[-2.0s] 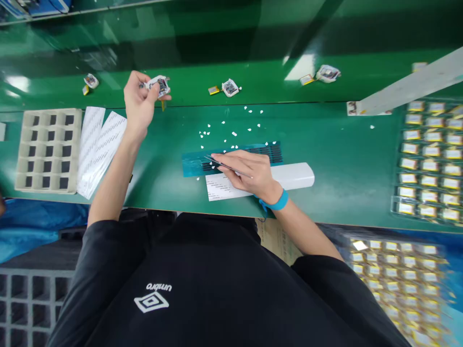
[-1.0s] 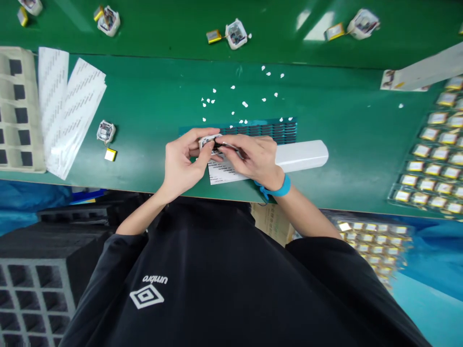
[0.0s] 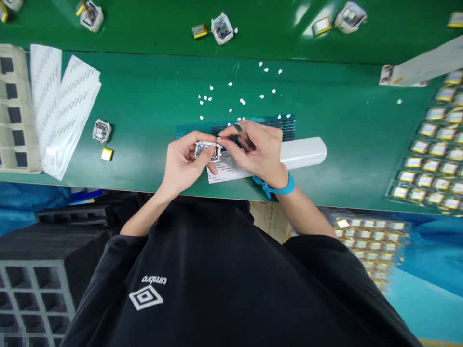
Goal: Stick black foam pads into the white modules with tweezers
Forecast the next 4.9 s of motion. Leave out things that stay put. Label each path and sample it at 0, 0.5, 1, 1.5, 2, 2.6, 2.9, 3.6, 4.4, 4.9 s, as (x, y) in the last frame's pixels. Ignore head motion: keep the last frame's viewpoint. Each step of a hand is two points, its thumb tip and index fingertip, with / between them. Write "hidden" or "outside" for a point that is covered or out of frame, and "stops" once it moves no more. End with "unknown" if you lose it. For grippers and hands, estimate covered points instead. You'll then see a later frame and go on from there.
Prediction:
white module with wired yellow battery: (208, 151) (207, 151) (205, 150) (206, 150) (213, 153) (212, 156) (210, 156) (202, 155) (216, 169) (218, 165)
metal tweezers: (243, 137) (252, 118) (236, 143) (227, 155) (241, 131) (230, 149) (231, 150) (225, 157) hidden hidden
left hand: (222, 148)/(217, 146) (222, 147)/(215, 146) (219, 145)/(206, 142) (218, 145)/(205, 143) (222, 147)/(212, 150) (221, 150)/(212, 147) (221, 149)/(207, 148) (215, 148)/(200, 150) (215, 159)/(210, 158) (233, 166)/(227, 156)
right hand: (220, 143)/(216, 138) (238, 123)/(226, 112) (221, 144)/(212, 140) (218, 154)/(206, 143) (218, 142)/(215, 144) (222, 149)/(212, 147) (223, 151)/(210, 147) (224, 153)/(202, 146) unknown

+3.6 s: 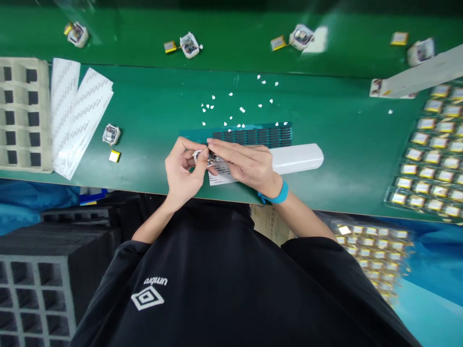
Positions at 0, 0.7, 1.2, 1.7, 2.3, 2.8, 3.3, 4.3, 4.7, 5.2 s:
white module with wired yellow battery: (205, 157) (217, 171) (220, 168) (220, 178) (217, 172) (218, 173) (206, 163) (204, 165) (200, 158) (205, 152)
metal tweezers: (226, 160) hidden hidden (282, 165) (269, 169) (263, 173) (260, 148) (242, 154) (246, 145) (236, 147)
left hand: (216, 150)/(203, 153) (216, 162)/(212, 161) (234, 169)/(228, 160) (226, 182)/(225, 180) (221, 180)/(226, 177) (221, 180)/(226, 177) (215, 171)/(215, 152) (203, 167)/(211, 155) (199, 157)/(204, 154) (201, 153)/(209, 151)

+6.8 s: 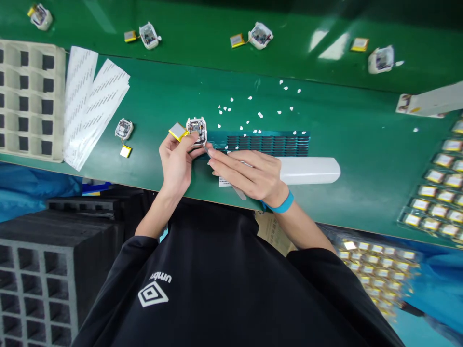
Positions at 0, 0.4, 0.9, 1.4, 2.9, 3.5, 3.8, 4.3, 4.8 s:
white module with wired yellow battery: (196, 131) (199, 130) (197, 131) (197, 131) (204, 117) (117, 36) (144, 94) (148, 103) (151, 111)
white module with wired yellow battery: (260, 36) (260, 36) (260, 36) (260, 36) (260, 36) (260, 36) (260, 36) (225, 14) (223, 81)
metal tweezers: (226, 173) (225, 172) (224, 173) (219, 174) (253, 154) (245, 159) (249, 161) (252, 148) (259, 154)
left hand: (198, 132)/(192, 133) (199, 130)/(193, 132) (199, 129)/(195, 130) (199, 129)/(193, 131) (207, 113)/(195, 108) (124, 42)/(124, 36) (152, 95)/(152, 88) (210, 27)/(207, 22) (208, 76)/(201, 78)
right hand: (218, 171)/(201, 169) (218, 169)/(203, 166) (214, 169)/(201, 165) (214, 172)/(206, 166) (240, 151)/(231, 141) (235, 154)/(225, 146) (237, 154)/(230, 144) (242, 141)/(227, 129) (246, 159)/(243, 148)

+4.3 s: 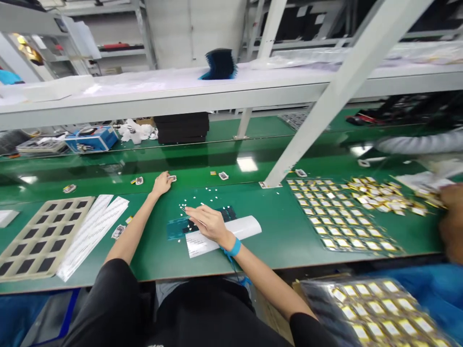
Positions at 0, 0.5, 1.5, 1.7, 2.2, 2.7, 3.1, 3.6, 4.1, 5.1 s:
white module with wired yellow battery: (172, 178) (171, 195) (166, 199) (173, 202) (179, 204) (178, 204) (184, 208) (184, 205) (184, 206) (188, 210)
metal tweezers: (197, 219) (208, 224) (206, 204) (196, 201) (197, 205) (200, 203) (203, 203) (206, 201) (202, 207) (217, 197)
left hand: (173, 177)/(172, 175) (174, 193)/(171, 194) (178, 196)/(180, 195) (183, 202)/(186, 200) (188, 206)/(190, 203) (186, 203)/(189, 205) (190, 206)/(191, 210) (190, 206)/(190, 209) (192, 205)/(186, 208) (194, 212)/(195, 211)
right hand: (190, 216)/(182, 212) (201, 229)/(199, 223) (193, 207)/(194, 206) (185, 208)/(187, 204) (189, 208)/(186, 206) (188, 212)/(187, 207) (192, 209)/(188, 206) (198, 205)/(191, 199) (196, 211)/(189, 211) (210, 196)/(201, 192)

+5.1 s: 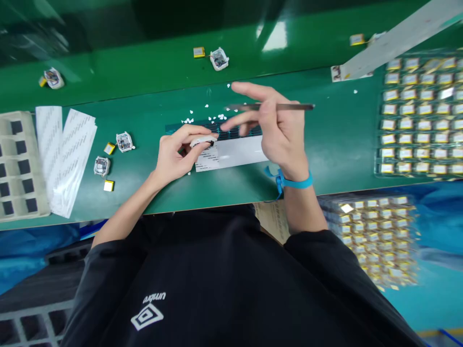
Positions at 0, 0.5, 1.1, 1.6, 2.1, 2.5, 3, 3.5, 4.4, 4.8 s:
white module with wired yellow battery: (203, 143) (207, 153) (203, 149) (212, 146) (212, 145) (189, 122) (186, 142) (186, 141) (161, 108) (174, 116)
metal tweezers: (271, 107) (245, 136) (253, 128) (249, 128) (248, 127) (261, 108) (221, 129) (221, 128) (230, 125) (212, 144)
left hand: (211, 141)/(211, 138) (211, 154)/(210, 152) (209, 149)/(210, 146) (219, 153)/(222, 134) (218, 151)/(223, 134) (194, 122)/(198, 118) (188, 142)/(197, 144) (187, 142)/(195, 143) (161, 102)/(163, 108) (178, 115)/(167, 124)
right hand: (255, 105)/(227, 96) (237, 127)/(229, 140) (247, 119)/(234, 134) (239, 121)/(226, 133) (235, 124)/(224, 134) (234, 113)/(223, 126) (207, 134)/(204, 142) (207, 133)/(205, 142) (222, 131)/(210, 116) (209, 146)/(194, 137)

